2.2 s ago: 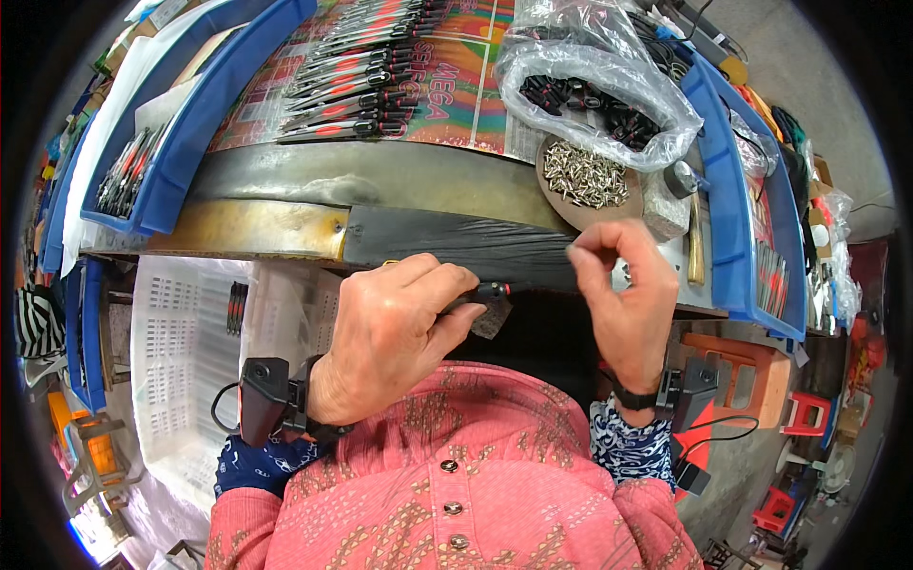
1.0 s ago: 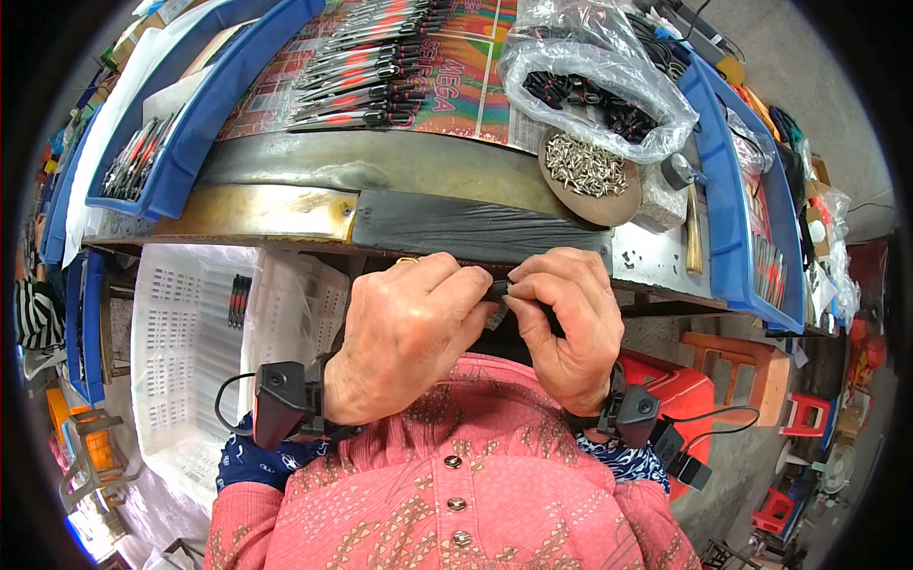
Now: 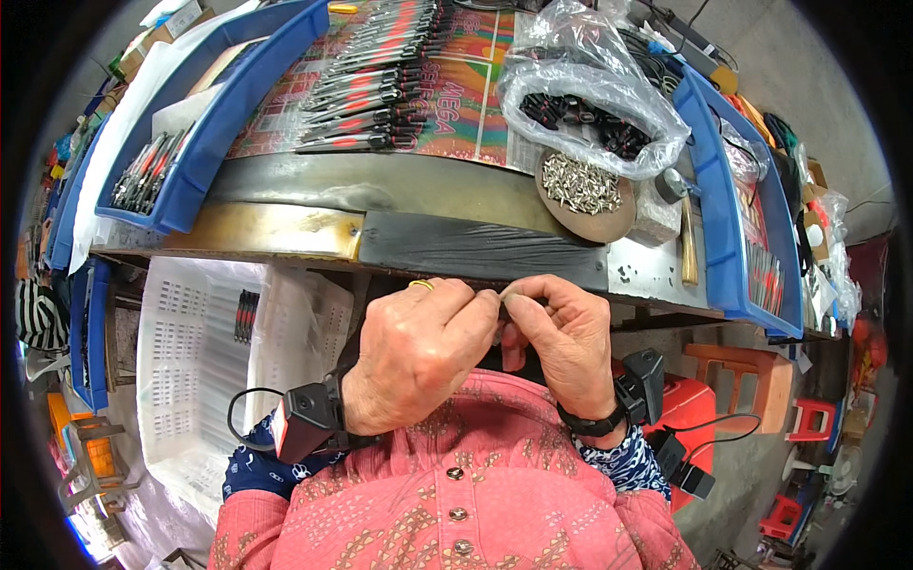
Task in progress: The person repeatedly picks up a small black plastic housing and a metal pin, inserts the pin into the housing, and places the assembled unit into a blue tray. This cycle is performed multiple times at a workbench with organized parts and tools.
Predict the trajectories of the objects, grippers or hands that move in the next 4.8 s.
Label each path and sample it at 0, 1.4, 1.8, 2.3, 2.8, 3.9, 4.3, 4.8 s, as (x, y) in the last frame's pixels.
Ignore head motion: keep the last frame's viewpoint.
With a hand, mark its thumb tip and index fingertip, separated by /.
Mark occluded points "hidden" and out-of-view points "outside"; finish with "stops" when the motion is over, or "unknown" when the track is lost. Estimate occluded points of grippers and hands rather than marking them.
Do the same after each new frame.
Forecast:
assembled black and red drawing compass: (501, 313) (393, 66) (395, 68) hidden hidden hidden hidden hidden
left hand: (478, 323)/(489, 299) (372, 79)/(383, 61) (381, 74)/(392, 58) (375, 79)/(385, 64) (196, 124)/(200, 114) (164, 143)/(160, 144) (144, 130)/(145, 123) (144, 141)/(147, 124)
right hand: (510, 296)/(499, 300) (568, 275)/(560, 267) (566, 279)/(559, 270) (570, 276)/(562, 266) (579, 261)/(569, 258) (645, 273)/(637, 271) (762, 255)/(758, 254) (737, 244)/(734, 225)

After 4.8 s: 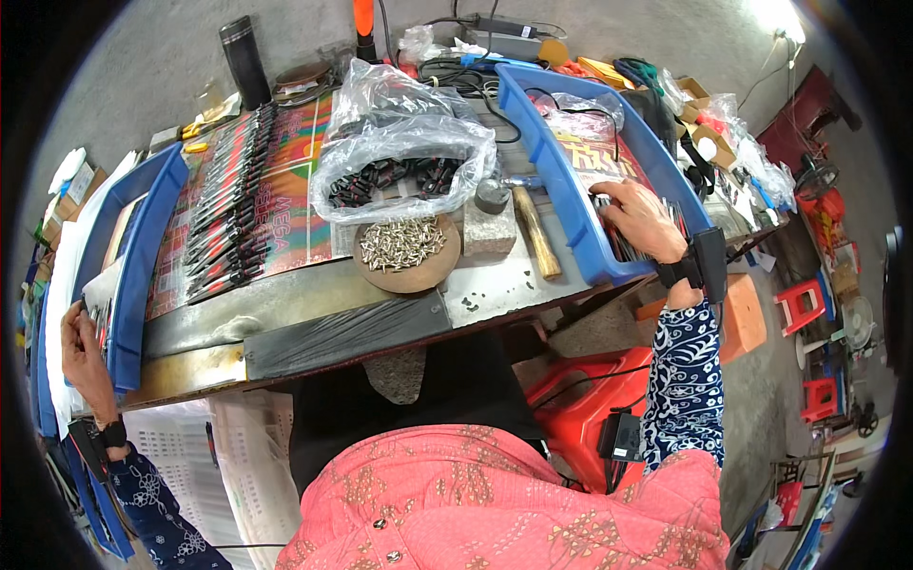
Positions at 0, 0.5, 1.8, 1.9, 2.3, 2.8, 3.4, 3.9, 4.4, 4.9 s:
grey metal compass leg with red grip: hidden (149, 297) (338, 394) (343, 398) (352, 396) (356, 395) (351, 376) (333, 329) (317, 273) (323, 290)
grey metal compass leg with red grip: hidden hidden (372, 385) (368, 391) (364, 395) (367, 394) (362, 376) (345, 328) (326, 273) (330, 290)
left hand: (83, 318)/(80, 303) (148, 313)/(148, 299) (337, 381)/(343, 377) (341, 384)/(346, 381) (348, 385)/(352, 378) (353, 383)/(356, 376) (342, 352)/(351, 351) (324, 296)/(331, 293) (308, 236)/(317, 234) (315, 250)/(321, 253)
right hand: (606, 207)/(598, 190) (611, 210)/(615, 193) (368, 396)/(346, 349) (361, 399)/(342, 349) (360, 401)/(337, 351) (363, 404)/(341, 349) (351, 376)/(333, 330) (328, 321)/(324, 299) (305, 263)/(303, 240) (312, 277)/(314, 265)

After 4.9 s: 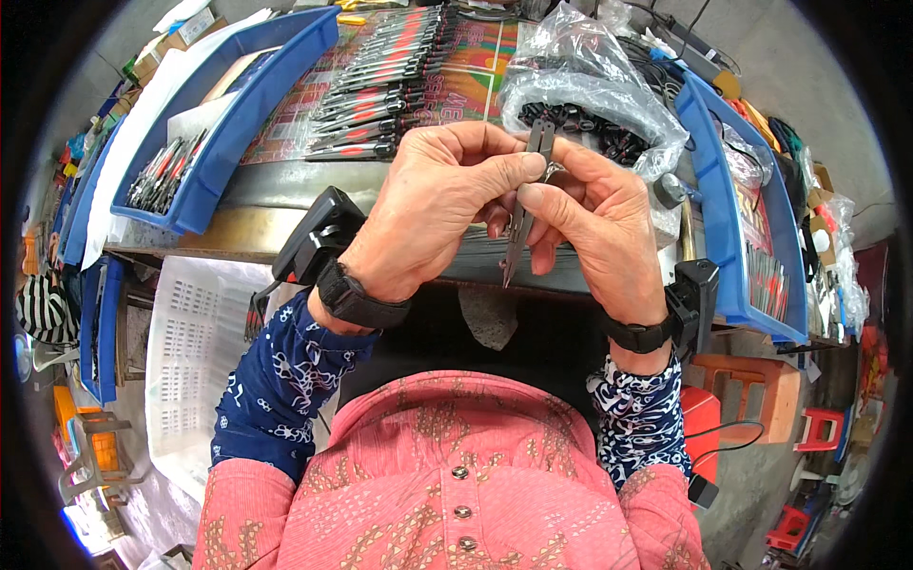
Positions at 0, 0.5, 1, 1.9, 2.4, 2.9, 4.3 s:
grey metal compass leg with red grip: (522, 199) (516, 228) (524, 236) (624, 187) (664, 123) (669, 120) (669, 144)
grey metal compass leg with red grip: (531, 204) (524, 232) (531, 242) (643, 228) (683, 150) (684, 142) (685, 151)
left hand: (536, 156)/(535, 162) (530, 184)/(525, 193) (532, 204)/(529, 203) (650, 214)/(645, 212) (693, 140)/(686, 140) (692, 137)/(687, 134) (685, 161)/(686, 153)
right hand: (525, 181)/(516, 170) (520, 206)/(515, 201) (525, 227)/(516, 199) (661, 239)/(666, 204) (661, 263)/(683, 234) (672, 254)/(683, 235) (686, 261)/(702, 235)

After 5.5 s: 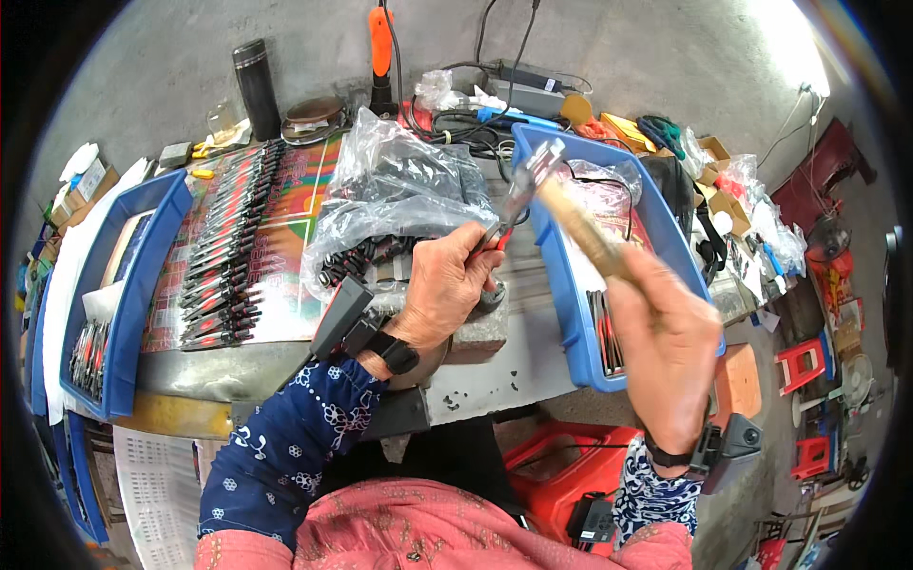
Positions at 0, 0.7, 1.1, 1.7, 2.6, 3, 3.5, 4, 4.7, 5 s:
grey metal compass leg with red grip: (484, 242) (484, 247) (471, 234) (394, 321) (359, 403) (347, 425) (346, 454) stops
grey metal compass leg with red grip: (501, 245) (499, 250) (493, 234) (425, 321) (409, 421) (375, 442) (360, 452) stops
small hammer with wooden handle: (578, 225) (580, 234) (574, 283) (529, 312) (521, 331) stops
left hand: (501, 252)/(489, 253) (498, 249)/(487, 251) (496, 243)/(490, 244) (426, 332)/(430, 321) (353, 402)/(370, 401) (343, 427)/(349, 417) (345, 440)/(347, 431) stops
right hand: (618, 279)/(626, 239) (621, 277)/(621, 248) (590, 319)/(607, 284) (533, 342)/(547, 320) (406, 400)/(405, 399) (366, 446)/(360, 396) (352, 454)/(347, 401) stops

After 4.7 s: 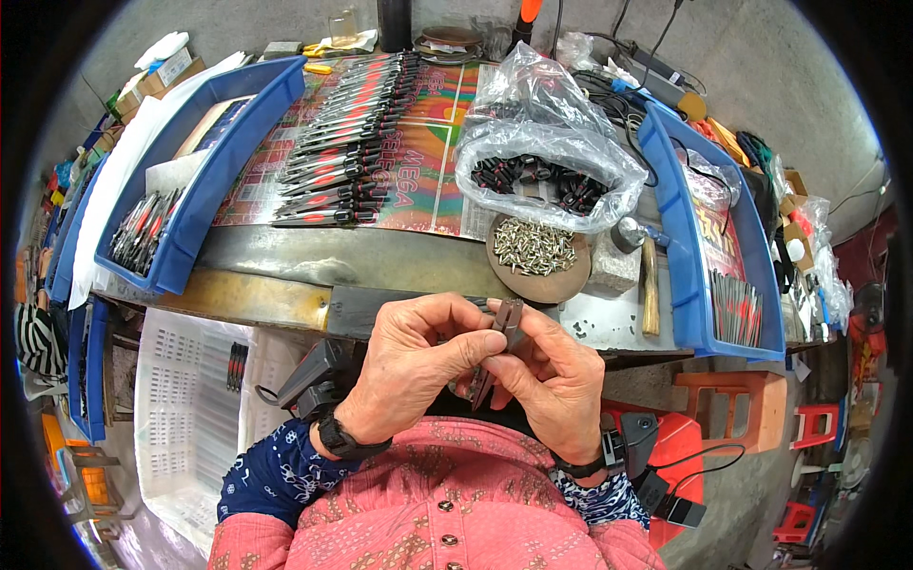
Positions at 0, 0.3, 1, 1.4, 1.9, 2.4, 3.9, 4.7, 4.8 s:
grey metal compass leg with red grip: (488, 353) (487, 354) (485, 356) (487, 356) (494, 291) (503, 232) (460, 292) (429, 294) (429, 296)
grey metal compass leg with red grip: (496, 356) (497, 356) (494, 359) (494, 360) (504, 296) (513, 237) (465, 298) (434, 299) (435, 300)
right hand: (488, 359)/(496, 302) (487, 358)/(492, 302) (486, 359)/(487, 303) (488, 355)/(481, 309) (497, 280)/(490, 245) (504, 220)/(503, 191) (512, 270)/(510, 262) (558, 177)/(560, 172) (559, 177)/(562, 171)

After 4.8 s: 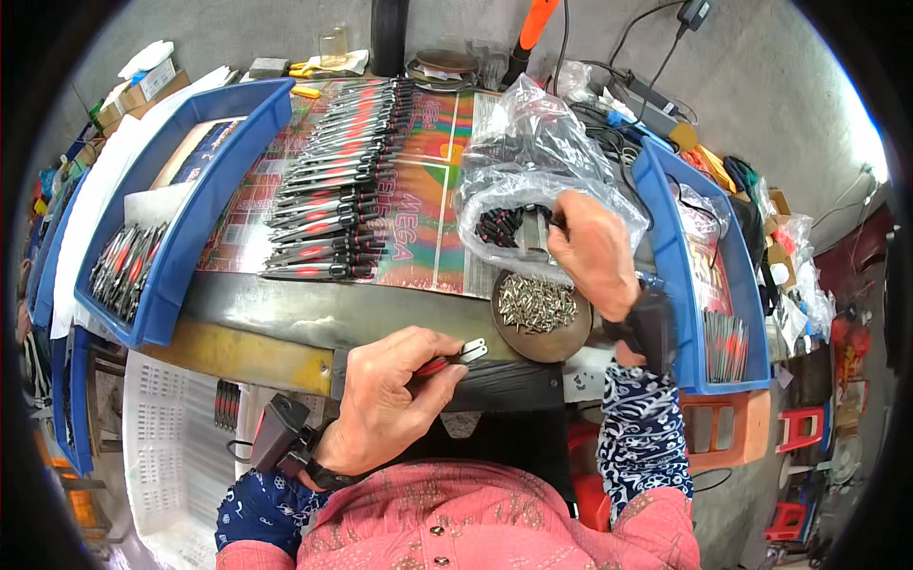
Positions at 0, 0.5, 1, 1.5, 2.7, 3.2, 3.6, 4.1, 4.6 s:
grey metal compass leg with red grip: (437, 362) (466, 406) (485, 419) (483, 412) (483, 435) (467, 449) (474, 456) (474, 451) (464, 433)
grey metal compass leg with red grip: (442, 366) (471, 411) (492, 422) (490, 416) (488, 438) (472, 451) (477, 458) (477, 453) (467, 437)
black plastic housing with stem: (556, 219) (557, 378) (553, 394) (539, 391) (513, 424) (503, 440) (495, 452) (496, 447) (503, 423)
left hand: (458, 368)/(456, 346) (479, 414)/(484, 392) (491, 424)/(502, 404) (487, 419)/(497, 396) (478, 443)/(492, 423) (478, 454)/(485, 435) (475, 465)/(479, 446) (476, 459)/(482, 440) (479, 435)/(485, 415)
right hand: (560, 225)/(563, 220) (538, 389)/(543, 364) (548, 392)/(544, 373) (546, 385)/(535, 368) (509, 435)/(504, 413) (504, 447)/(501, 426) (501, 454)/(497, 438) (500, 451)/(495, 432) (551, 392)/(557, 370)

